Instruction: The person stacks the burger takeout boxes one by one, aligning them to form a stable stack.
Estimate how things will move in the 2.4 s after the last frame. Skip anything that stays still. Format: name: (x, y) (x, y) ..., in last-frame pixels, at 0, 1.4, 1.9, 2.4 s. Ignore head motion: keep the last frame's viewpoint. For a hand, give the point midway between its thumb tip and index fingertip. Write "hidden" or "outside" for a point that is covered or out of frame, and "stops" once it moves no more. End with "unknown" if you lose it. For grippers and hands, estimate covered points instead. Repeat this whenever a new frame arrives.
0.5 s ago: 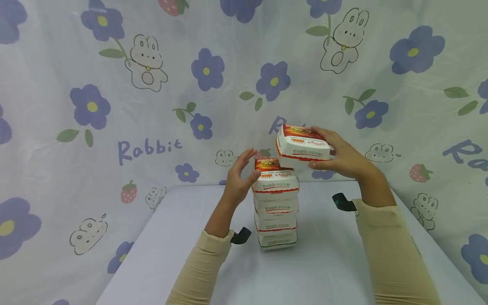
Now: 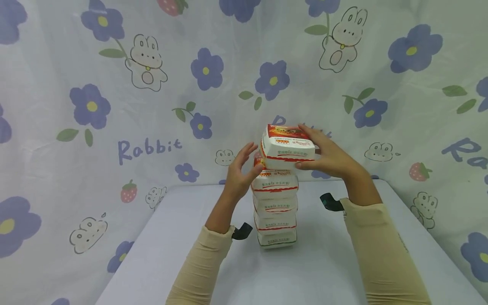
white and red burger takeout box: (289, 146) (275, 150) (275, 154) (276, 155)
right hand: (289, 145) (280, 149) unknown

